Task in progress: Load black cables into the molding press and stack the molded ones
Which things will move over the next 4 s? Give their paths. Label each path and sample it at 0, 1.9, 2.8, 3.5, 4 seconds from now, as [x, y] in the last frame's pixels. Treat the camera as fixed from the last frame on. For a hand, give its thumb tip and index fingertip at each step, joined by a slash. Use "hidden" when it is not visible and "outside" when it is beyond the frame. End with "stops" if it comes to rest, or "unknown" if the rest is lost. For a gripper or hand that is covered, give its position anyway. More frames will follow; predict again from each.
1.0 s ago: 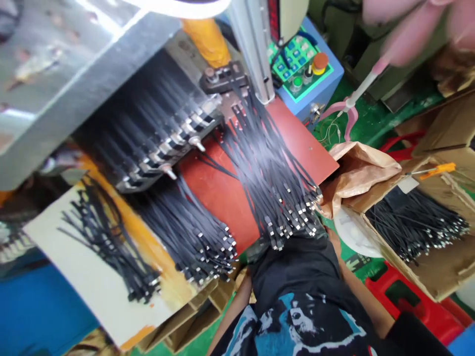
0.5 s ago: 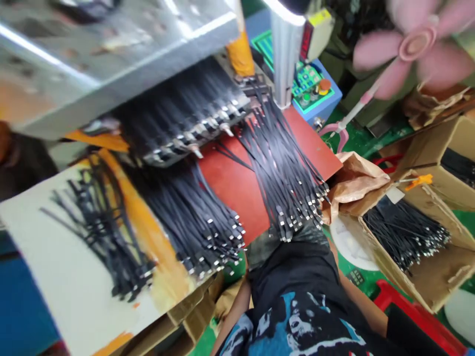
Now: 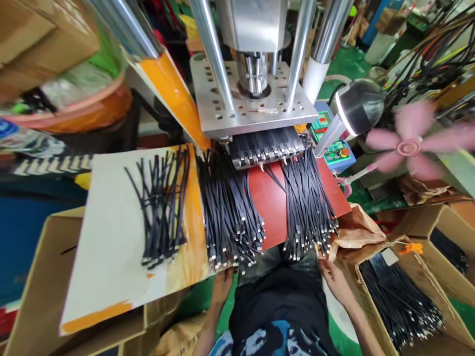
left hand: [241, 262]/[238, 263] [238, 180]/[238, 176] [241, 183]/[233, 161] [237, 181]/[231, 161] [236, 181]/[235, 167]
right hand: [318, 263]/[315, 265] [331, 177]/[334, 187] [333, 176]/[336, 186] [334, 175]/[336, 186] [330, 175]/[333, 184]

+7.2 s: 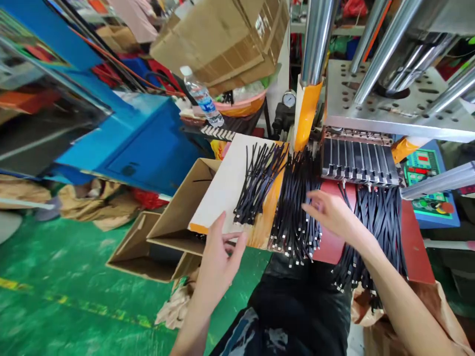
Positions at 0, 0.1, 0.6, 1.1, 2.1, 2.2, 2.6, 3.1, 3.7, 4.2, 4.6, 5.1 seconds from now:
flat black cable: hidden hidden [309, 265] [326, 274] [348, 268] [350, 255] [348, 236] [338, 227] [339, 148] [328, 151] stops
flat black cable: hidden hidden [325, 286] [338, 288] [353, 268] [352, 255] [357, 242] [344, 231] [346, 148] [337, 149] stops
left hand: [245, 230]/[230, 210] [255, 231]/[251, 215] [313, 274]/[316, 258] [326, 274]/[329, 282] [347, 285]/[349, 307] [343, 283]/[344, 296] [360, 224]/[361, 235] [363, 209]/[349, 218] unknown
right hand: [300, 205]/[302, 197] [315, 235]/[319, 232] [313, 286]/[320, 304] [342, 287]/[327, 304] [358, 266]/[341, 266] [355, 251]/[340, 259] [345, 251]/[333, 243] [334, 225]/[333, 234] [337, 153]/[344, 166] [332, 145]/[337, 154] [345, 150]/[341, 143] [345, 144]/[338, 133]

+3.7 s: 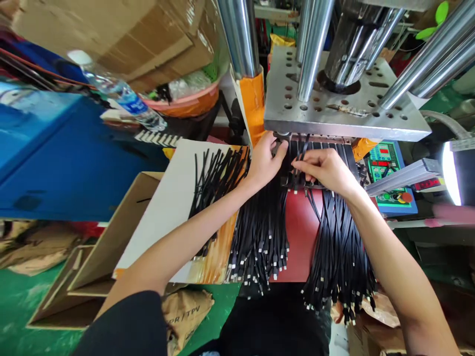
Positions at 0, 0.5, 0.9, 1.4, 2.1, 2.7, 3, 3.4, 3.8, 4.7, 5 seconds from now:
flat black cable: hidden hidden hidden hidden [264, 215] [298, 234] [321, 275] [310, 252] [306, 264] [306, 162] [307, 161]
flat black cable: hidden hidden hidden hidden [329, 240] [311, 236] [328, 271] [307, 270] [317, 257] [322, 177] [315, 160]
right hand: [291, 164]/[304, 177] [289, 152]/[297, 161] [305, 156]/[301, 148] [306, 148]/[299, 135] [327, 239]/[335, 246] [317, 284]/[324, 305] [320, 284]/[316, 298] [298, 277]/[292, 289] [308, 261]/[300, 270] [317, 181]/[324, 193] [303, 155]/[312, 163]

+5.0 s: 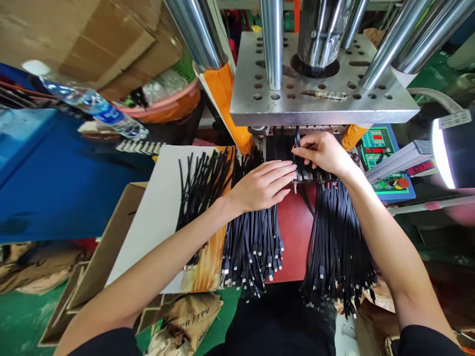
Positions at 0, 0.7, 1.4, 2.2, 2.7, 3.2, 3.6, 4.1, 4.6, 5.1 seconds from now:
flat black cable: hidden hidden hidden [255, 203] [260, 238] [290, 247] [301, 250] [300, 263] [294, 232] [314, 156]
flat black cable: hidden hidden hidden [334, 238] [321, 270] [292, 243] [304, 251] [305, 261] [298, 231] [321, 153]
left hand: [287, 189]/[298, 177] [304, 194]/[304, 169] [295, 137]/[293, 133] [254, 216]/[243, 229] [270, 231]/[262, 244] [293, 273]/[292, 288] [298, 249]/[299, 229] [317, 260]/[303, 258] [313, 193]/[303, 199] [304, 161]/[311, 145]
right hand: [287, 151]/[299, 158] [313, 159]/[301, 154] [306, 126]/[300, 125] [335, 238]/[339, 250] [315, 274]/[318, 287] [291, 276]/[296, 275] [293, 259]/[291, 275] [296, 265]/[299, 284] [287, 265]/[297, 281] [310, 153]/[322, 162]

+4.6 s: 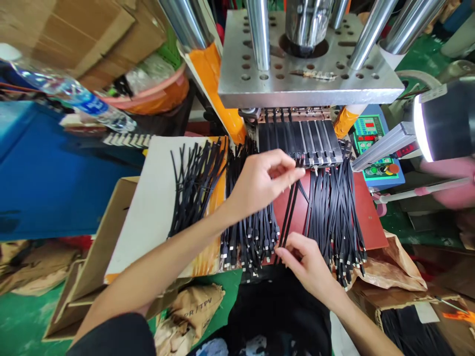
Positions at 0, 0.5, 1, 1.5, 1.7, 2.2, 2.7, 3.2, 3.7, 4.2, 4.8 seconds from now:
flat black cable: [286, 212] [306, 140] [304, 138] [299, 134] [302, 138] stops
flat black cable: [292, 213] [313, 138] [314, 135] [309, 136] stops
flat black cable: hidden hidden hidden hidden hidden hidden [252, 207] [302, 252] [310, 230] [305, 233] [298, 203]
flat black cable: hidden hidden hidden hidden hidden hidden [324, 224] [307, 257] [317, 233] [319, 223] [302, 203]
left hand: [304, 174]/[295, 181] [296, 147]/[303, 131] [308, 178]/[313, 157] [313, 163]/[311, 139] [306, 140]/[306, 122] [295, 157]/[299, 157] [253, 202]/[246, 214] [312, 250]/[302, 262] [313, 237]/[314, 229] [315, 219]/[317, 230] [318, 158]/[305, 174]
right hand: [281, 245]/[291, 259] [302, 137]/[314, 147] [301, 136]/[314, 137] [325, 147]/[311, 140] [316, 127]/[308, 119] [327, 151]/[325, 135] [324, 220]/[324, 229] [300, 266]/[305, 279] [303, 242]/[305, 260] [310, 236]/[304, 234] [289, 243]/[298, 258]

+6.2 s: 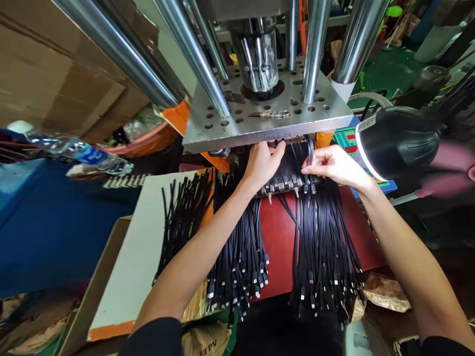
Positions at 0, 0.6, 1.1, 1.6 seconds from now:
left hand: [283, 148]/[282, 146] [304, 196]/[307, 178] [312, 196]/[309, 171] [296, 140]/[295, 138]
right hand: [299, 171]/[319, 174] [290, 155]/[301, 153] [319, 168]/[305, 163] [303, 131]/[299, 130]

